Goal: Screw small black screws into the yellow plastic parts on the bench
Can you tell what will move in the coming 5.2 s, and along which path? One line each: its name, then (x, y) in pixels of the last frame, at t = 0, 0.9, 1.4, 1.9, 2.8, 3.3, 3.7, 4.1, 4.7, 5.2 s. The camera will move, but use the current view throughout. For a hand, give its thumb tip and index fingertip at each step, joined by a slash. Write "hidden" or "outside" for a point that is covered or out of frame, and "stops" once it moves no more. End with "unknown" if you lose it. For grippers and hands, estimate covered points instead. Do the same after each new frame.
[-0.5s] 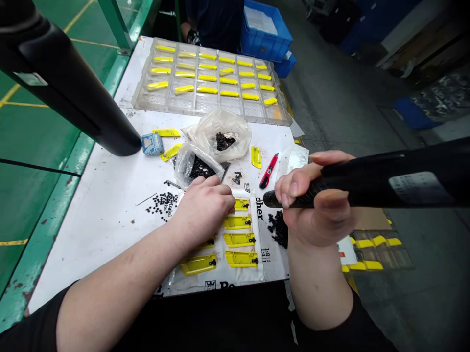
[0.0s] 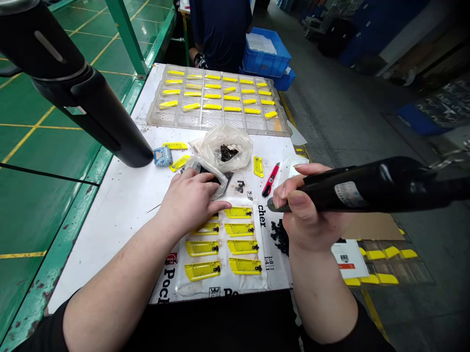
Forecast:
black electric screwdriver: (360, 189) (353, 199) (344, 218) (322, 212) (286, 203) (263, 206) (264, 225) (280, 233) (280, 232) (289, 229)
left hand: (228, 203)/(217, 190) (225, 193)/(230, 193) (250, 222)/(249, 224) (253, 226)/(251, 228) (238, 229)/(232, 231) (238, 226)/(233, 231) (239, 226)/(234, 231) (240, 228)/(233, 233) (239, 226)/(234, 230) (237, 227)/(234, 229)
right hand: (285, 194)/(300, 169) (306, 203)/(313, 173) (406, 264)/(361, 195) unknown

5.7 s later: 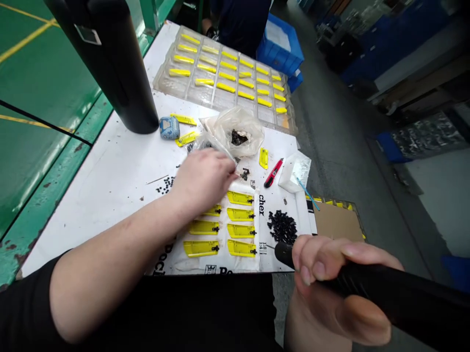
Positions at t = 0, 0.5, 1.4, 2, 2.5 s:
black electric screwdriver: (382, 290) (407, 309) outside (454, 313) (421, 284)
left hand: (234, 177)/(227, 178) (216, 164)/(211, 167) (280, 256)/(265, 242) (274, 248)/(267, 243) (269, 253)/(264, 238)
right hand: (365, 306)/(349, 254) (340, 304)/(327, 254) unknown

